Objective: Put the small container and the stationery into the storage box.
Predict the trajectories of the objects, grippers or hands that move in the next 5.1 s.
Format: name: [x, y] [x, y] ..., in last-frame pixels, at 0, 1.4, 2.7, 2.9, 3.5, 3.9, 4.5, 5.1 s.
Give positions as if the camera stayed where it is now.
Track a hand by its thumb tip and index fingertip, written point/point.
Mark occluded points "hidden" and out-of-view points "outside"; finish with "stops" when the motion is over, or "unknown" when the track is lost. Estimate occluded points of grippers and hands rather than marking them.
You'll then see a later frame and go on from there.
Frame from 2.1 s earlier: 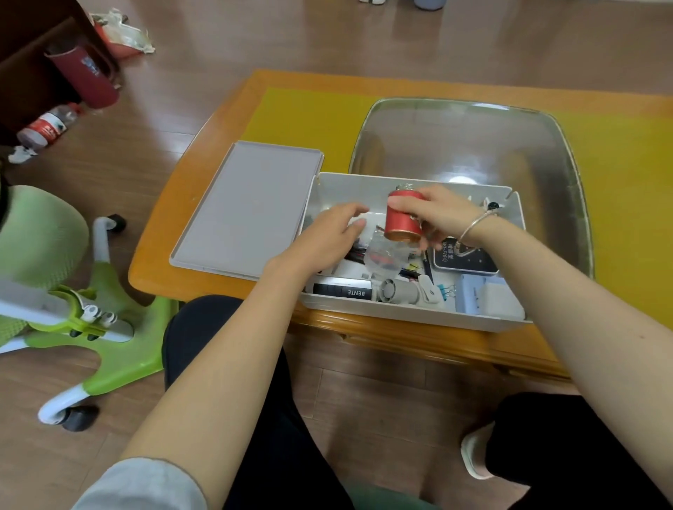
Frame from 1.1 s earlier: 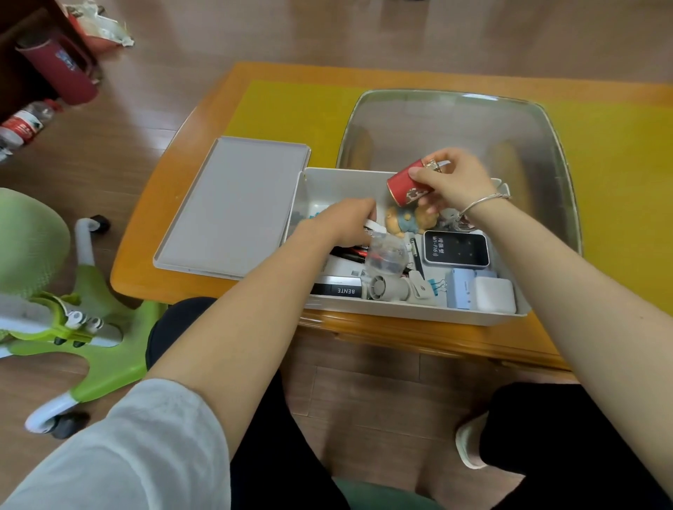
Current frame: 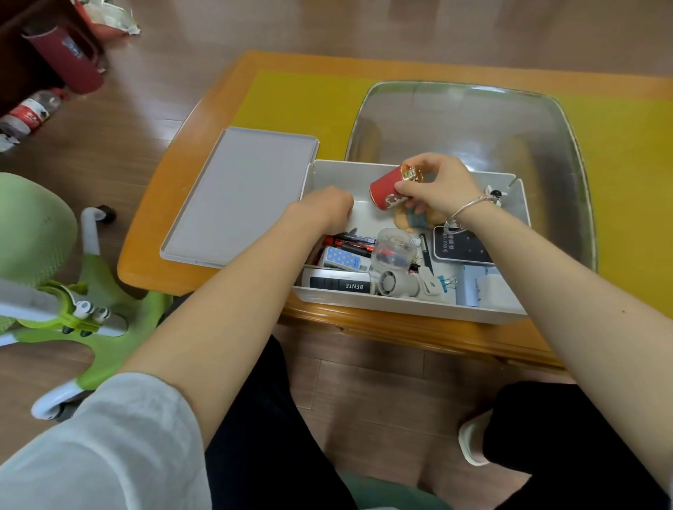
red cylindrical container with gold top: [391, 187] [380, 204] stops
left hand: [338, 220]/[342, 217] [358, 220]/[372, 192] [335, 188]/[345, 182] [339, 189]/[352, 183] [347, 202]/[347, 196] [361, 228]/[358, 219] [369, 232]/[361, 222] [363, 240]/[360, 217]
right hand: [394, 187]/[401, 169] [380, 198]/[377, 185] [373, 207]/[375, 180] [376, 209]/[373, 184] [381, 209]/[373, 179] [383, 208]/[378, 183] [376, 204]/[378, 181] [389, 209]/[380, 178]

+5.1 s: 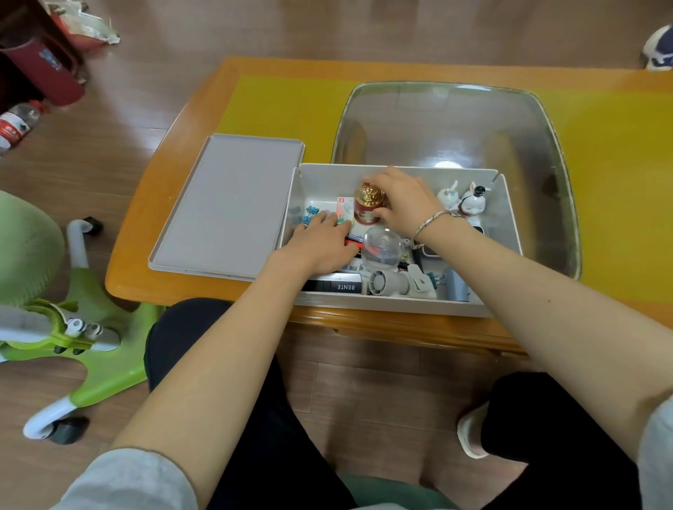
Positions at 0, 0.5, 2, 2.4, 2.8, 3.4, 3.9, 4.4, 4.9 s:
small clear plastic jar: [382, 247] [382, 247] [414, 238] [413, 233] [430, 219] [430, 219] [430, 218] [410, 227] [342, 221]
left hand: [353, 241]/[349, 218] [314, 218]/[313, 197] [348, 240]/[334, 209] [313, 223]/[324, 217] [346, 230]/[352, 227] [345, 227]/[342, 214] [343, 232]/[341, 228] [340, 230]/[339, 216] [313, 260]/[332, 248]
right hand: [376, 209]/[365, 179] [372, 224]/[377, 208] [402, 230]/[409, 208] [400, 224]/[410, 202] [413, 214]/[426, 192] [413, 214]/[426, 191] [409, 219]/[427, 190] [392, 226]/[410, 195] [388, 235]/[389, 212]

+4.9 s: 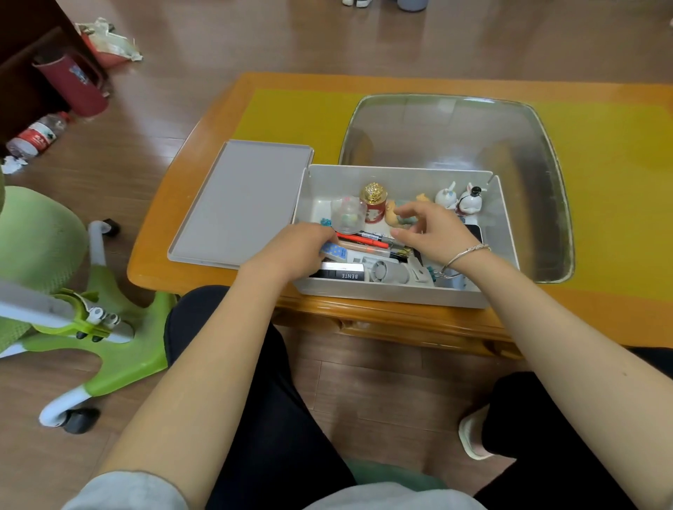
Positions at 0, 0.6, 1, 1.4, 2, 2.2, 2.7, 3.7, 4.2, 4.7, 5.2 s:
small blue patterned box: [334, 251] [322, 210] [311, 202] [323, 211] [330, 226] [332, 229] [330, 239] [327, 252] [326, 242] [325, 248] [319, 241]
long white plastic stapler: [363, 258] [363, 258] [365, 226] [374, 234] [352, 248] [352, 248] [352, 248] [352, 248] [352, 248] [354, 243] [398, 241]
gray and white cylindrical gadget with clamp: [400, 272] [400, 272] [400, 272] [400, 272] [400, 272] [398, 272] [417, 221] [407, 254] [398, 269] [405, 269] [405, 269]
left hand: [319, 251]/[337, 242] [308, 218]/[314, 197] [301, 210]/[305, 190] [313, 219]/[317, 200] [316, 231]/[327, 217] [317, 234]/[328, 220] [318, 241]/[326, 224] [329, 272]/[329, 239] [322, 260]/[324, 233] [333, 273]/[328, 239] [352, 208]/[344, 177]
right hand: [389, 229]/[391, 208] [372, 252]/[395, 262] [393, 218]/[397, 229] [405, 226]/[404, 232] [407, 281]/[399, 257] [408, 286]/[395, 260] [420, 250]/[417, 221] [413, 279]/[407, 241] [393, 277]/[391, 252] [368, 244]/[368, 234] [429, 234]/[421, 227]

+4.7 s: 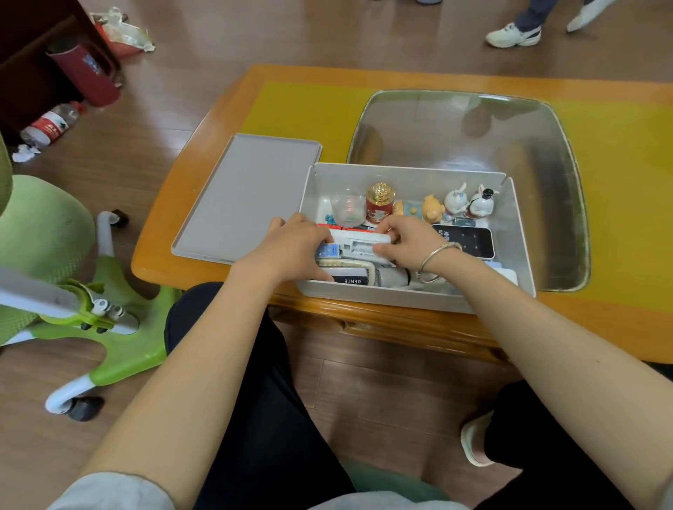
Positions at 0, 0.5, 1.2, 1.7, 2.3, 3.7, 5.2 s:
small clear plastic jar: [348, 208] [353, 205] [332, 186] [384, 221] [385, 217] [380, 232] [254, 210]
round clear jar lid: hidden hidden hidden [392, 219] [395, 217] [394, 232] [456, 240]
long white plastic stapler: [360, 245] [406, 245] [400, 245] stops
left hand: [337, 274]/[333, 238] [358, 208]/[352, 176] [352, 199]/[335, 172] [401, 240]/[371, 215] [382, 212]/[377, 194] [371, 194]/[374, 209] [285, 219]/[248, 196]
right hand: [374, 246]/[375, 235] [437, 237]/[429, 230] [434, 228]/[425, 216] [394, 203]/[382, 222] [398, 210]/[393, 196] [380, 251]/[377, 204] [327, 224]/[323, 218]

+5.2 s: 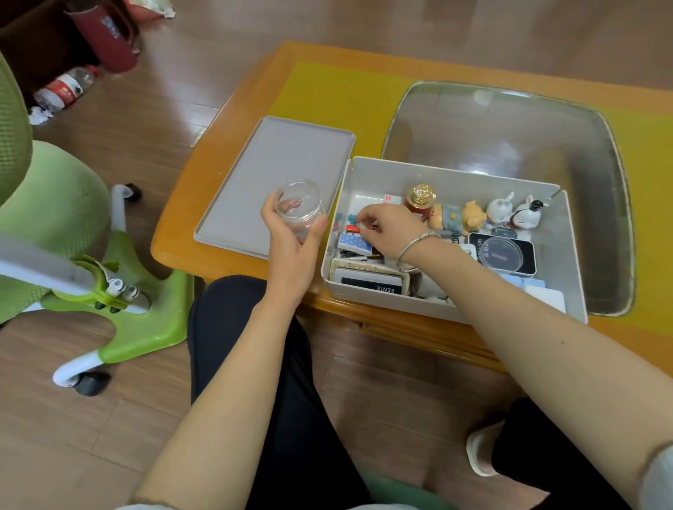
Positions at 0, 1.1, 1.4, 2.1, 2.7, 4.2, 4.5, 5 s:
small clear plastic jar: [299, 207] [306, 208] [313, 207] [354, 211] [319, 209] [363, 209] [405, 218] [425, 234]
pink binder clip: hidden [351, 231] [368, 223] [352, 219] [327, 221] [360, 219] [399, 234] [415, 248]
teal binder clips: [353, 219] [353, 219] [353, 219] [353, 219] [353, 219] [428, 219] [470, 224] [464, 220]
left hand: [322, 216]/[284, 188] [325, 217]/[290, 192] [337, 220]/[300, 191] [371, 228]/[341, 188] [342, 219]/[297, 194] [381, 222]/[342, 186] [407, 238]/[399, 193] [433, 260]/[425, 208]
right hand: [361, 223]/[356, 216] [354, 230]/[354, 235] [377, 216]/[379, 217] [365, 198]/[365, 197] [363, 207]/[358, 202] [418, 229]/[420, 210] [460, 231]/[462, 216] [452, 225]/[452, 210]

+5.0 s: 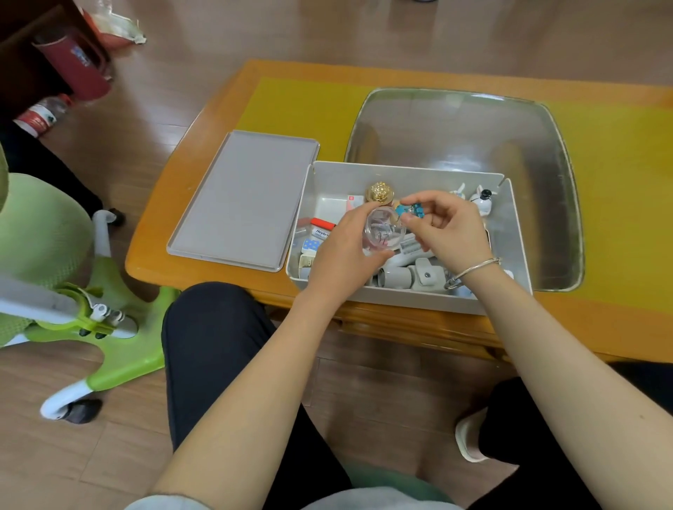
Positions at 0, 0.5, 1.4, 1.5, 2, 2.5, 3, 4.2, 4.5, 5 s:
small clear plastic jar: [383, 228] [390, 235] [384, 230] [383, 230] [386, 231] [323, 197] [328, 201] [335, 204] [341, 208] [395, 230]
long white plastic stapler: [407, 251] [407, 251] [407, 251] [407, 251] [407, 251] [395, 252] [379, 228] [359, 231] stops
pink binder clip: [374, 242] [377, 242] [381, 244] [380, 240] [380, 239] [321, 211] [338, 210] hidden hidden hidden
teal binder clips: [410, 210] [406, 215] [399, 221] [399, 221] [391, 232] [322, 201] [323, 211] [327, 213] [333, 215] [393, 238]
blue binder clip: hidden hidden hidden hidden hidden hidden hidden hidden [394, 238] [423, 216]
left hand: [392, 251]/[380, 204] [405, 254]/[382, 211] [400, 248]/[379, 210] [390, 251]/[378, 206] [401, 247]/[380, 209] [344, 210]/[310, 180] [347, 214]/[310, 182] [353, 213]/[316, 188] [359, 219]/[323, 190] [414, 248]/[385, 211]
right hand: [402, 216]/[400, 202] [392, 222]/[401, 206] [414, 208]/[412, 201] [411, 211]/[410, 206] [427, 193]/[420, 198] [430, 248]/[407, 228] [398, 242]/[389, 212] [391, 243]/[385, 241] [403, 234]/[403, 236] [433, 219]/[437, 216]

